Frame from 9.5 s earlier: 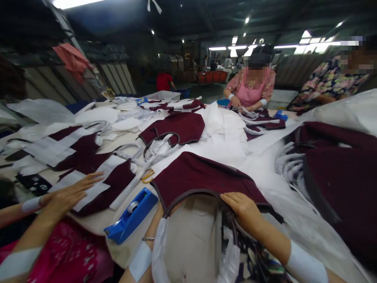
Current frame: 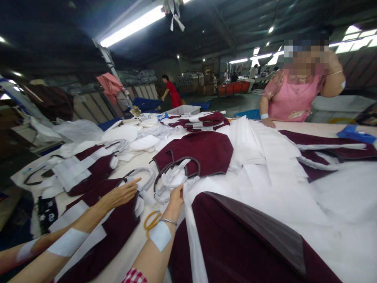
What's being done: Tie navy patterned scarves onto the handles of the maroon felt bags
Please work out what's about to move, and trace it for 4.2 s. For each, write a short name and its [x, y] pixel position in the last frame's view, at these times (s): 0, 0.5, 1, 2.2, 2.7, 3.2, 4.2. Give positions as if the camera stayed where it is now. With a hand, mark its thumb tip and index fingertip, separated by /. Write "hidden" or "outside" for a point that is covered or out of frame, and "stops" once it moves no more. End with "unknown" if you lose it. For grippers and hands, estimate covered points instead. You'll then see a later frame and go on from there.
maroon felt bag with wrapped handles: hidden hidden [251, 273] [279, 279] [276, 266] [273, 254] [267, 272]
white foam wrapping strip: [193, 232] hidden hidden [167, 251] stops

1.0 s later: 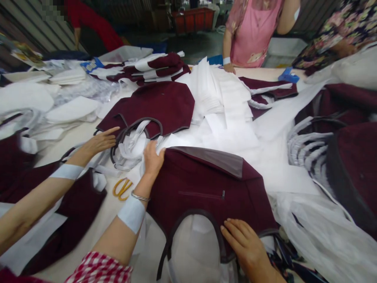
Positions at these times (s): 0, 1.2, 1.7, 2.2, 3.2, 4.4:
maroon felt bag with wrapped handles: [206, 193] [213, 182] [211, 176] [209, 170] [217, 184] [204, 180]
left hand: [179, 153]/[172, 140] [237, 211]/[233, 195] unknown
right hand: [235, 242]/[221, 230] [251, 205]/[243, 197] [237, 203]/[217, 206] [267, 196]/[262, 184] unknown

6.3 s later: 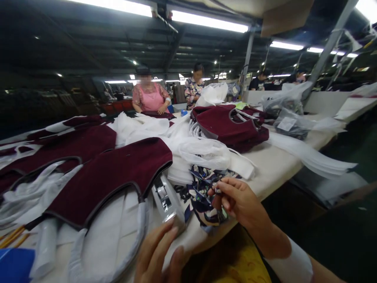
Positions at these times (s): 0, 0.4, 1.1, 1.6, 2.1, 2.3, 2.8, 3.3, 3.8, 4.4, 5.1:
navy patterned scarf with ring: [216, 209] [217, 251] outside outside outside outside outside outside outside outside [186, 279]
right hand: [218, 183]/[216, 190] [215, 212]/[211, 221] [212, 225]/[215, 235] [210, 231]/[213, 239] [211, 239]/[208, 243] [209, 244]/[207, 248] [205, 242]/[209, 248] [206, 245]/[208, 253] [204, 247]/[206, 259] [195, 264]/[189, 275] [192, 263]/[196, 274]

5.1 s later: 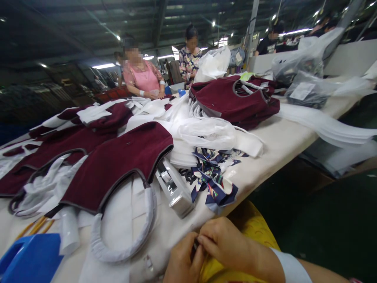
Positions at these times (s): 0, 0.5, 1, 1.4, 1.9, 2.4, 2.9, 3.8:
navy patterned scarf with ring: [196, 252] [186, 258] [185, 258] [193, 267] outside outside [203, 282] outside
small black charm: hidden hidden [192, 164] [202, 185] [203, 248] [199, 245] [200, 244] [200, 242]
left hand: [202, 243]/[204, 249] [183, 229]/[186, 236] [181, 228]/[184, 235] [186, 227]/[187, 235] [192, 237]/[193, 245] [192, 235]/[195, 240] [197, 235]/[199, 235] [190, 243]/[194, 241]
right hand: [201, 239]/[206, 248] [193, 177]/[190, 176] [194, 164]/[193, 164] [203, 182]/[206, 187] [209, 249]/[201, 247] [197, 235]/[190, 232] [198, 230]/[189, 226] [196, 231]/[195, 222]

